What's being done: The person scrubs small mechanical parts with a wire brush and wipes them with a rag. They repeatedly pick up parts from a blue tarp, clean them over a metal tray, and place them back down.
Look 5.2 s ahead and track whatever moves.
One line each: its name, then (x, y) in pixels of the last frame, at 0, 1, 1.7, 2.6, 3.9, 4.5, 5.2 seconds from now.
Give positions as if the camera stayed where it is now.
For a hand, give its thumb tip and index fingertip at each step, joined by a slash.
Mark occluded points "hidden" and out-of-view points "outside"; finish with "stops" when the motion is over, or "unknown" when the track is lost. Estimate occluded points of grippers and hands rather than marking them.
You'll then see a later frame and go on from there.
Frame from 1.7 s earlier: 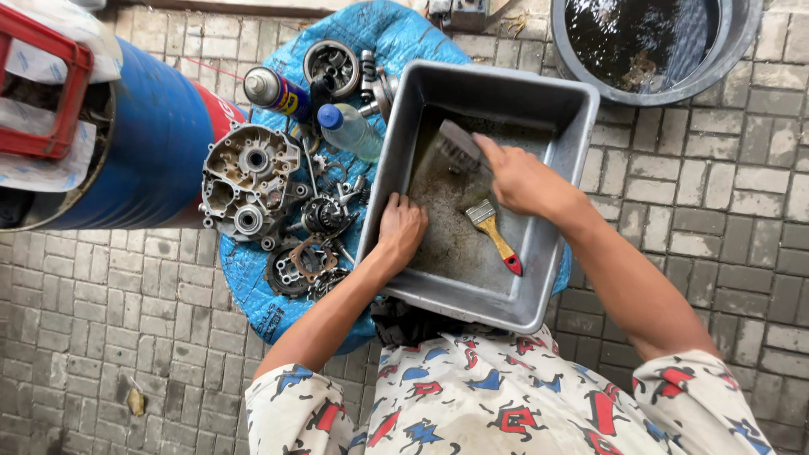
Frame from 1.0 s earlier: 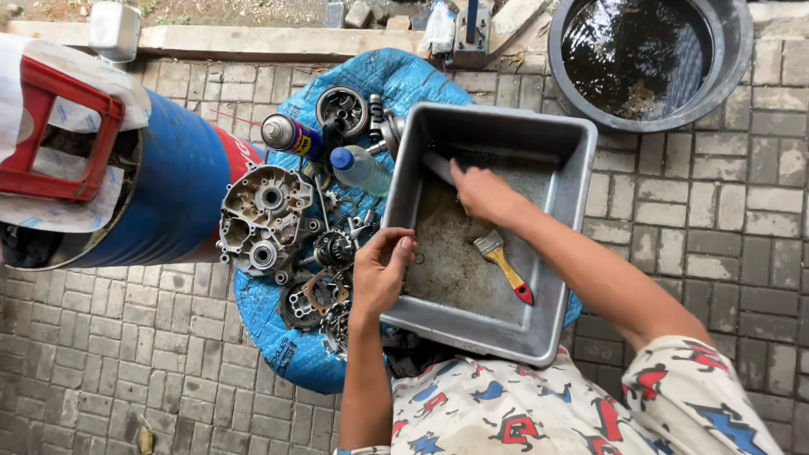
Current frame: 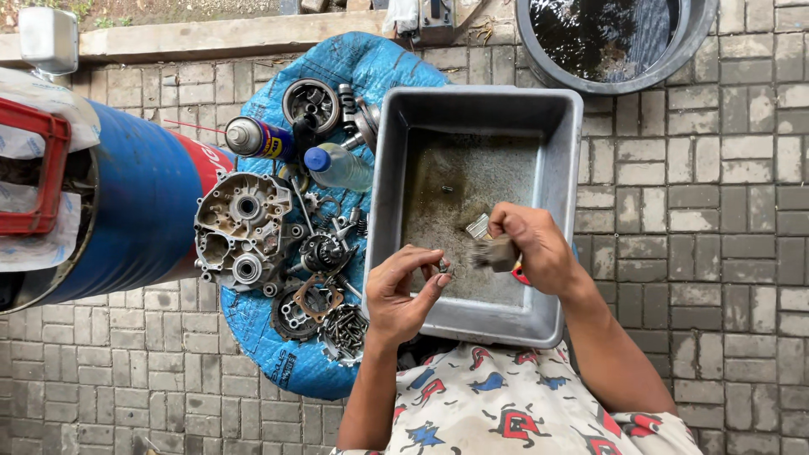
wooden-handled wire brush: (498, 250) (500, 285) (579, 252) (509, 292) (521, 283) (536, 312) (530, 300)
small metal bolt: (444, 265) (466, 277) (462, 283) (471, 293) hidden hidden hidden
left hand: (449, 273)/(442, 255) (469, 272)/(476, 260) (468, 289)/(462, 271) (474, 295)/(475, 304) (489, 303)/(492, 318) (495, 306)/(496, 320) (495, 311)/(497, 322)
right hand: (507, 214)/(494, 243) (497, 246)/(500, 264) (566, 217)/(557, 241) (506, 255)/(502, 274) (507, 252)/(508, 269) (518, 272)/(518, 285) (518, 258)/(522, 274)

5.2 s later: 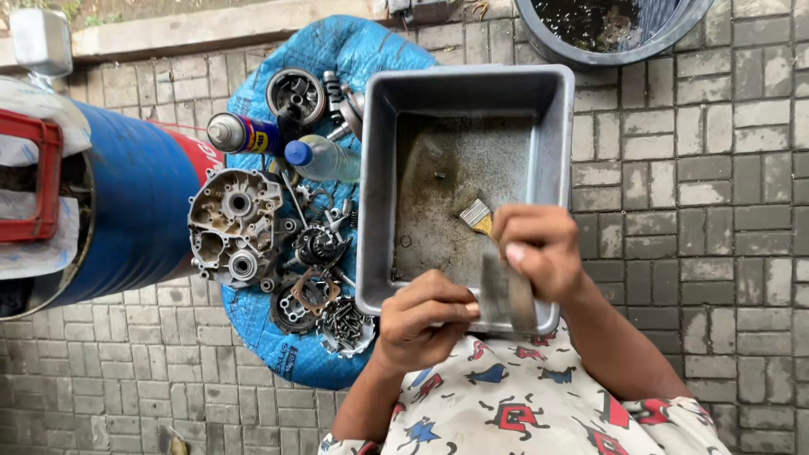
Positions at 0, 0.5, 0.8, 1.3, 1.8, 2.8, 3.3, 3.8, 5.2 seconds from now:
wooden-handled wire brush: (516, 291) (535, 310) (537, 303) (546, 295) (549, 291) (516, 282) (547, 343) (574, 397) (480, 274)
small metal bolt: hidden (458, 287) (447, 287) (463, 283) (476, 299) (453, 302) (459, 273) (443, 273) (443, 295)
left hand: (478, 304)/(480, 316) (448, 297)/(455, 289) (452, 289)/(455, 274) (463, 285)/(468, 274) (478, 305)/(477, 301) (450, 304)/(457, 302) (454, 274)/(458, 274) (442, 275)/(444, 272) (444, 294)/(451, 293)
right hand: (502, 248)/(509, 264) (509, 278)/(501, 281) (510, 270)/(496, 274) (520, 262)/(505, 269) (524, 258)/(508, 265) (513, 236)/(530, 250) unknown

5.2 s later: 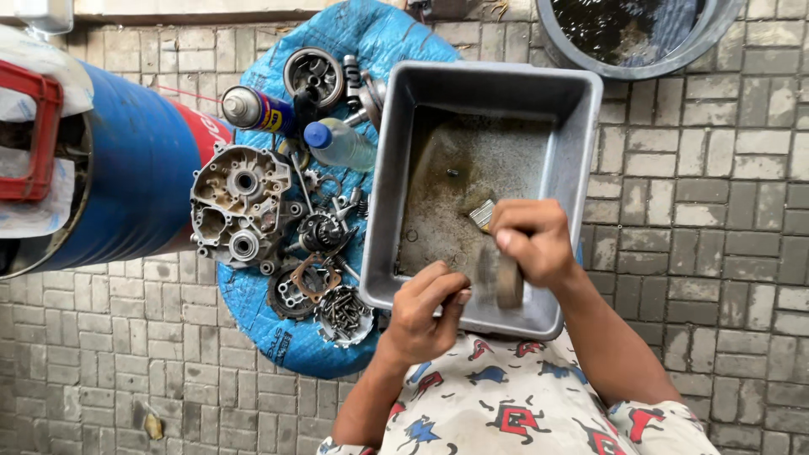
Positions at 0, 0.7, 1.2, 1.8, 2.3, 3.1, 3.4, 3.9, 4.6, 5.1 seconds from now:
wooden-handled wire brush: (506, 272) (505, 252) (496, 290) (493, 310) (498, 279) (489, 235) (460, 239) stops
small metal bolt: (466, 289) (474, 300) (470, 291) (462, 294) (449, 301) (351, 304) (311, 319) (304, 334) (333, 364) hidden
dark rag: hidden hidden hidden hidden hidden (408, 329) (408, 329) (408, 329) (361, 365) (439, 300)
left hand: (468, 289)/(474, 289) (466, 304)/(468, 298) (471, 296)/(476, 301) (463, 299)/(466, 303) (444, 304)/(445, 306) (348, 305)/(350, 298) (310, 321)/(308, 316) (298, 337)/(300, 330) (340, 372)/(339, 370) (401, 354)/(405, 360)
right hand: (496, 233)/(502, 253) (511, 217)/(522, 237) (489, 250)/(491, 267) (481, 273)/(484, 285) (490, 245)/(501, 259) (496, 220)/(482, 226) (453, 252)/(456, 235) (387, 356)/(380, 343) (334, 392)/(350, 358) (452, 298)/(441, 308)

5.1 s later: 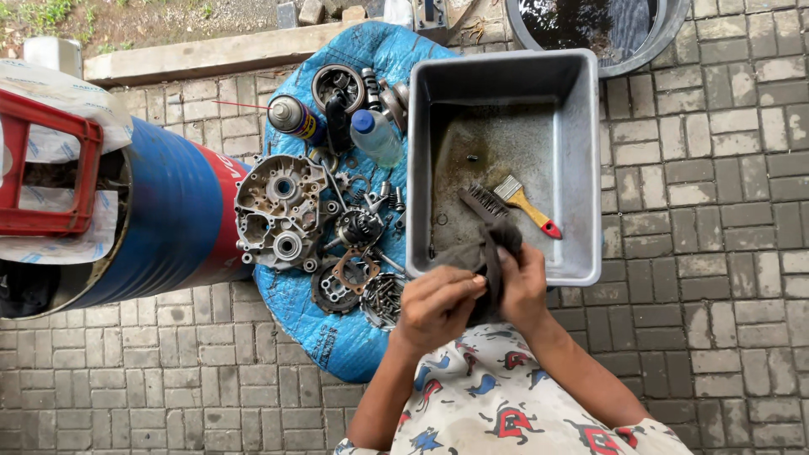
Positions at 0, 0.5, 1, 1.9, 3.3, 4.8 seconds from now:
dark rag: (487, 263) (526, 248) (544, 231) (534, 221) (539, 204) (467, 315)
left hand: (480, 282)/(486, 284) (510, 246)/(518, 240) (547, 224)/(544, 211) (533, 196)/(542, 194) (525, 196)/(531, 191) (388, 327)/(387, 317)
right hand: (504, 251)/(494, 263) (508, 239)/(519, 246) (542, 215)/(540, 227) (545, 197)/(543, 220) (524, 194)/(519, 197) (454, 333)/(443, 320)

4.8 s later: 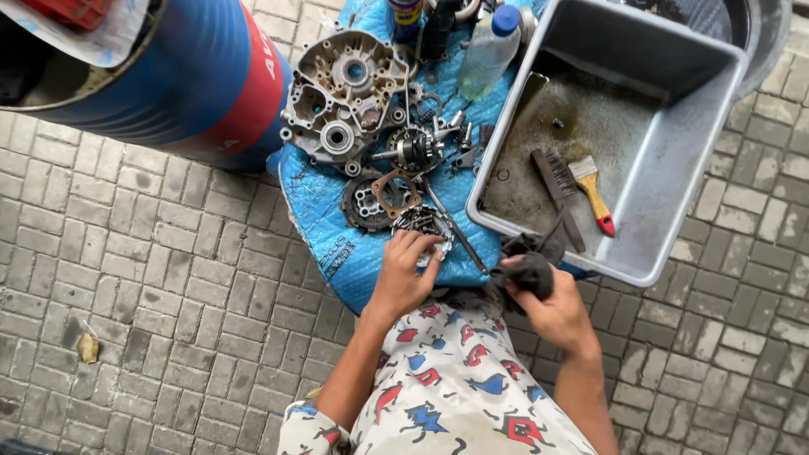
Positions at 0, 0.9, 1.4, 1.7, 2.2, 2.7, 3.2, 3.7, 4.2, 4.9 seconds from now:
wooden-handled wire brush: (557, 196) (557, 196) (557, 196) (566, 180) (583, 142) (552, 109) (586, 103) (700, 161) (670, 161) (691, 166)
small dark metal bolt: (557, 124) (557, 124) (557, 124) (566, 112) (587, 82) (556, 123) (554, 121) (653, 143) (704, 151) (734, 175)
dark rag: (528, 269) (474, 243) (517, 263) stops
right hand: (510, 282)/(503, 266) (480, 257)/(487, 238) (534, 299)/(522, 285) (565, 215)/(572, 211) (602, 169)/(604, 149) (567, 122)/(564, 108) (605, 126)/(593, 114) (737, 111)/(678, 143) (697, 131)/(675, 151) (722, 143)/(697, 167)

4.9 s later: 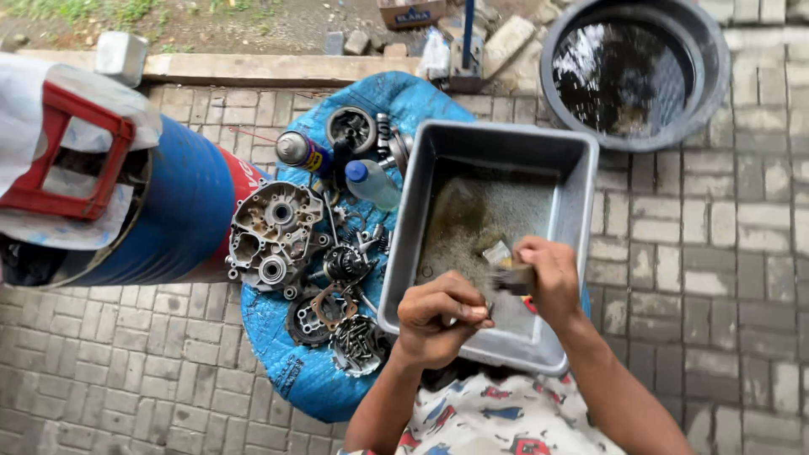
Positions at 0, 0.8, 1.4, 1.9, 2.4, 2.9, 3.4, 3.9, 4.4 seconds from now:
wooden-handled wire brush: (516, 278) (559, 325) (559, 330) (538, 290) (546, 342) (560, 323) (543, 298) (546, 312) (570, 328)
small dark metal bolt: (489, 310) (502, 312) (505, 328) (507, 330) (508, 336) (508, 338) (505, 336) (507, 325) (509, 313)
left hand: (498, 317)/(485, 326) (506, 327)/(497, 333) (508, 336)/(493, 332) (508, 342)/(492, 340) (508, 340)/(498, 341) (506, 348)/(500, 345) (512, 346)/(500, 350) (514, 346)/(499, 355) (502, 318)/(505, 314)
right hand: (528, 258)/(522, 278) (544, 275)/(534, 291) (553, 281)/(539, 296) (542, 260)/(538, 277) (546, 281)/(537, 294) (555, 279)/(546, 296) (551, 267)/(543, 286) (551, 270)/(541, 288) (560, 287)/(547, 299)

